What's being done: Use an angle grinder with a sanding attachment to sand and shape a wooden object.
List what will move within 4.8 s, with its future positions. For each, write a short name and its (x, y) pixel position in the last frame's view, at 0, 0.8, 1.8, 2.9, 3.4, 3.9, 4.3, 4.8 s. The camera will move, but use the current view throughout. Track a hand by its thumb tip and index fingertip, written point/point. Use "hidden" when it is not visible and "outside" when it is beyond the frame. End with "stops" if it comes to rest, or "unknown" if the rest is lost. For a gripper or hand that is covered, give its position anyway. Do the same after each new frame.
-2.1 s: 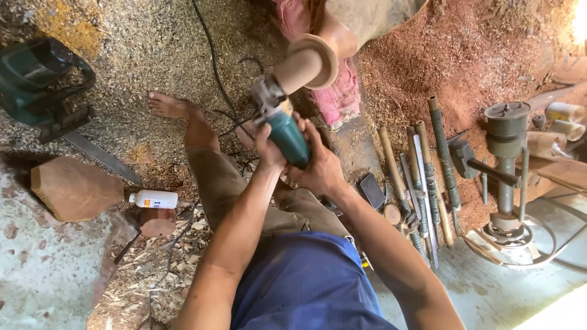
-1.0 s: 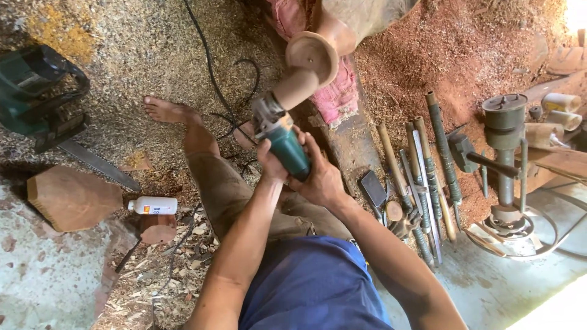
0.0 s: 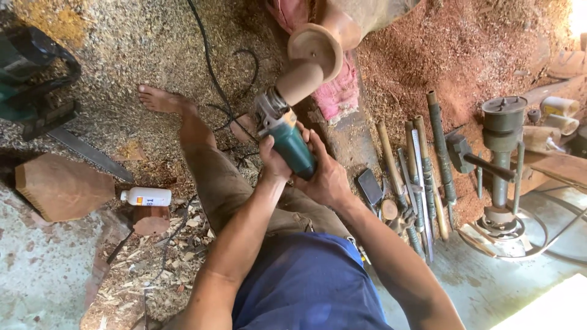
teal angle grinder: (286, 139) (279, 134) (283, 134) (278, 130) (280, 135) (286, 137) (290, 138) (289, 150)
tan cylindrical sanding attachment: (300, 82) (291, 73) (302, 74) (295, 68) (296, 75) (304, 79) (316, 84) (313, 94)
left hand: (271, 136)/(299, 122) (265, 133)/(293, 119) (269, 134)/(298, 121) (262, 131)/(295, 118) (267, 136)/(298, 122) (272, 137)/(302, 124) (277, 139)/(306, 125) (275, 150)/(303, 136)
right hand: (297, 177)/(318, 127) (294, 178)/(309, 123) (292, 176)/(313, 126) (293, 172)/(313, 122) (293, 178)/(315, 127) (290, 179)/(318, 127) (291, 179)/(320, 131) (288, 188)/(317, 141)

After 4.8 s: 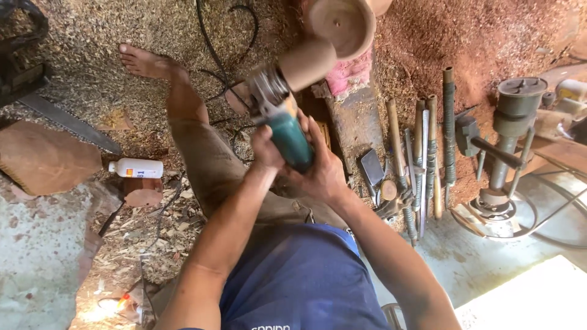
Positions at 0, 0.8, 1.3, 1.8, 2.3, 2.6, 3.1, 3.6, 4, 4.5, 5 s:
teal angle grinder: (284, 128) (266, 102) (259, 102) (262, 100) (260, 103) (258, 96) (265, 93) (262, 99) (261, 97) (258, 98) (267, 104)
tan cylindrical sanding attachment: (307, 63) (294, 24) (273, 29) (278, 23) (270, 32) (269, 27) (284, 21) (271, 29) (272, 28) (267, 31) (279, 38)
left hand: (268, 129)/(299, 111) (243, 101)/(278, 85) (244, 100)/(277, 89) (241, 98)/(274, 81) (242, 99)/(274, 82) (242, 94)/(271, 74) (246, 92)/(279, 80) (247, 96)/(278, 81) (243, 97)/(273, 78) (240, 97)/(274, 80) (248, 104)/(281, 90)
right hand: (287, 168)/(314, 116) (268, 149)/(296, 91) (272, 151)/(293, 89) (276, 149)/(293, 86) (279, 149)/(294, 87) (278, 145)/(294, 83) (277, 145)/(296, 84) (279, 144)/(295, 83) (278, 145)/(294, 84) (278, 145)/(295, 85) (279, 152)/(298, 93)

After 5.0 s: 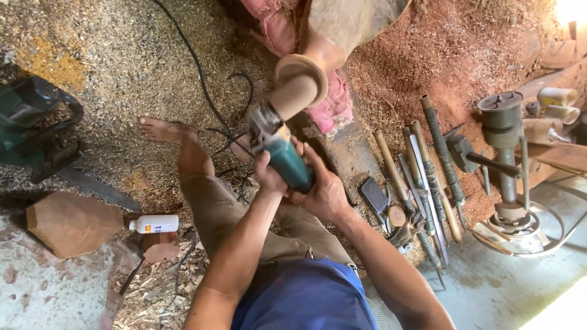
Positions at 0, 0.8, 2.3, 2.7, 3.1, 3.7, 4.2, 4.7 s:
teal angle grinder: (281, 153) (271, 139) (285, 125) (312, 120) (378, 196) (379, 268) (359, 255) (352, 226)
tan cylindrical sanding attachment: (293, 96) (279, 80) (297, 40) (334, 57) (414, 169) (415, 263) (393, 246) (386, 208)
left hand: (265, 154)/(293, 140) (256, 138)/(280, 124) (279, 131)/(293, 92) (318, 104)/(320, 92) (253, 116)/(247, 100) outside outside (328, 134)/(324, 137)
right hand: (290, 197)/(308, 144) (288, 183)/(299, 129) (306, 184)/(315, 111) (312, 177)/(333, 124) (370, 231)/(372, 213) (367, 285)/(359, 282) (348, 273)/(344, 271) (343, 252)/(345, 242)

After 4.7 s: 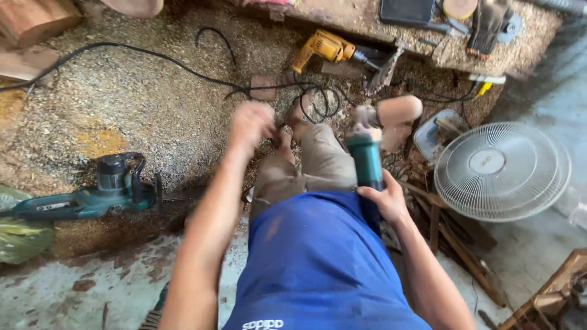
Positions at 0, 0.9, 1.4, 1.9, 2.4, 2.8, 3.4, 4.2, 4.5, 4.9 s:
teal angle grinder: (365, 156) (238, 173) (251, 176) (256, 178) (272, 174) (299, 151) (328, 135) (353, 130) (358, 126) (353, 117)
tan cylindrical sanding attachment: (399, 111) (284, 140) (300, 179) (298, 183) (306, 185) (325, 158) (367, 134) (392, 144) (382, 142) (399, 152)
left hand: (265, 108)/(267, 110) (251, 177)/(257, 120) (261, 193)/(268, 147) (263, 196)/(270, 149) (273, 190)/(286, 154) (299, 159)/(306, 131) (339, 148)/(335, 110) (359, 146)/(364, 107) (360, 144)/(370, 107) (352, 140)/(362, 109)
right hand: (361, 190)/(370, 173) (300, 178)/(300, 163) (324, 164)/(316, 159) (302, 175)/(299, 168) (296, 185)/(309, 168) (323, 160)/(312, 155) (380, 134)/(376, 131) (384, 157)/(406, 137) (391, 149)/(384, 137) (393, 160)/(398, 149)

